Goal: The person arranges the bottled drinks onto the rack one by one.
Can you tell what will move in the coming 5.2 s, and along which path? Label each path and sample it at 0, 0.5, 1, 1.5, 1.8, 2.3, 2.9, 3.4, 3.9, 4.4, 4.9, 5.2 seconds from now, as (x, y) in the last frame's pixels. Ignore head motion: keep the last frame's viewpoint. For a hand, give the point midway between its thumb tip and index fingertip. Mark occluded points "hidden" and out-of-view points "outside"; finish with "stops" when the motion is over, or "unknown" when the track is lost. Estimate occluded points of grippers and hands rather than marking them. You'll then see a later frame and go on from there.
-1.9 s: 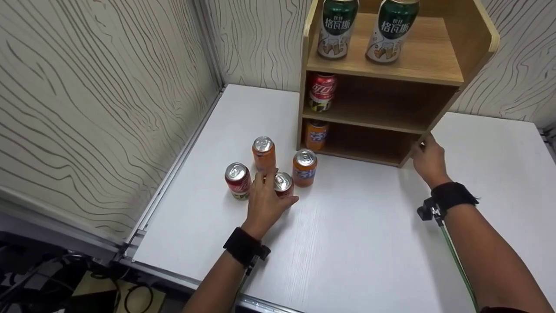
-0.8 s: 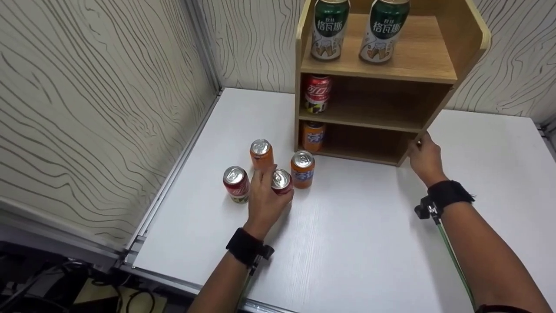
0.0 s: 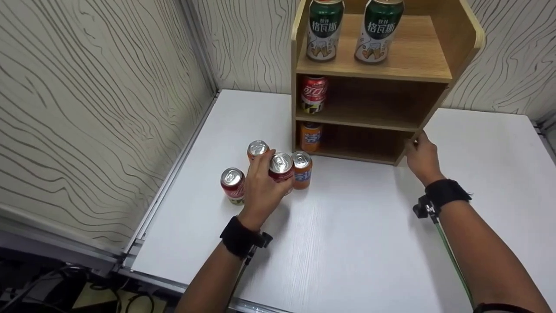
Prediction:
red Coca-Cola can: (281, 173) (294, 155) (312, 141) (339, 127) (348, 118) (355, 107) (357, 102) stops
left hand: (291, 172) (304, 154) (321, 139) (350, 124) (360, 116) (369, 110) (371, 103) (373, 99) (377, 98) (378, 97) (373, 95) (371, 97)

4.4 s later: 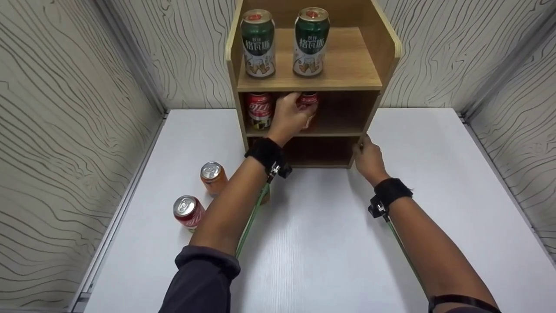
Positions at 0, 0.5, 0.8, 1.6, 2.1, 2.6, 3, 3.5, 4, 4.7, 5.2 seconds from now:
orange Fanta can: (265, 197) (265, 197) (265, 197) (265, 197) (265, 197) (265, 197) (265, 197) (265, 197) (265, 197) (256, 187) (256, 186)
left hand: (321, 107) (317, 105) (316, 107) (312, 109) (310, 112) (304, 115) (295, 125) (277, 147) (267, 168) (265, 183) (267, 187)

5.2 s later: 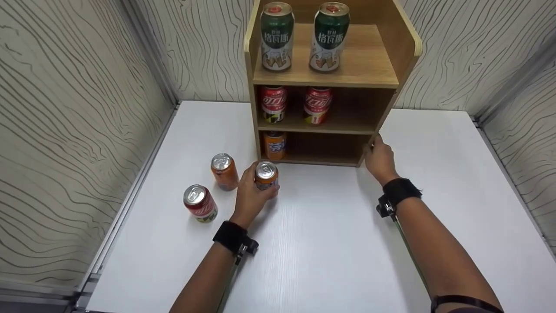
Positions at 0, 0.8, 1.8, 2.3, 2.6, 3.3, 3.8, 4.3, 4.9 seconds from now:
orange Fanta can: (267, 179) (267, 180) (274, 167) (281, 159) (289, 154) (309, 150) (315, 150) stops
left hand: (276, 181) (276, 180) (282, 168) (291, 161) (297, 155) (317, 153) (322, 153) stops

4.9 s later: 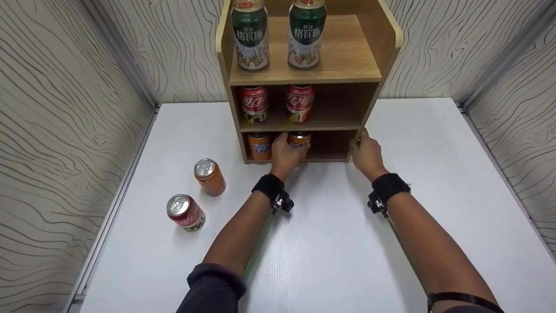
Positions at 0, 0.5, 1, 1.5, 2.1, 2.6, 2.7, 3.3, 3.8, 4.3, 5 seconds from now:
left hand: (309, 147) (311, 145) (312, 143) (309, 144) (308, 142) (305, 144) (305, 146) (297, 156) (278, 168) (257, 178) (211, 195)

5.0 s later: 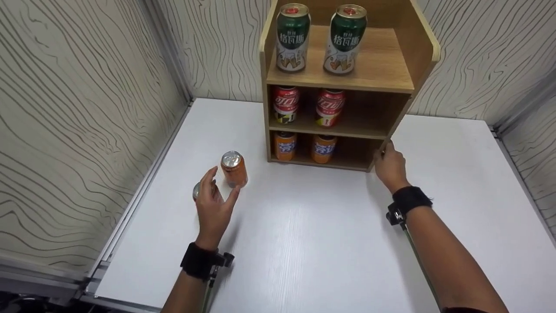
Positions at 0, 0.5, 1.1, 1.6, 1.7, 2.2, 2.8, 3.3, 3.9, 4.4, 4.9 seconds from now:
red Coca-Cola can: (199, 193) (199, 193) (208, 198) (208, 199) (208, 199) (207, 198) (206, 193) (196, 184) (196, 179) (201, 169) (209, 160)
left hand: (235, 185) (210, 195) (213, 200) (214, 201) (213, 201) (213, 200) (211, 195) (201, 185) (201, 179) (207, 168) (215, 159)

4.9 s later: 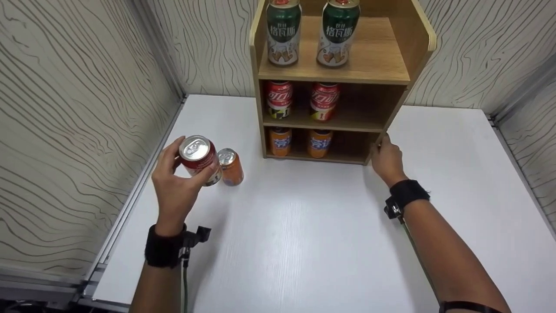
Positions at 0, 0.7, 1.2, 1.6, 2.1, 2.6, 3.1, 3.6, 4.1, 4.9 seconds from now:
red Coca-Cola can: (201, 160) (223, 151) (255, 146) (272, 137) (294, 127) (319, 120) (339, 114) (360, 116) (367, 113) (369, 106)
left hand: (208, 159) (231, 149) (264, 143) (282, 134) (306, 124) (330, 116) (351, 111) (372, 113) (378, 109) (382, 102)

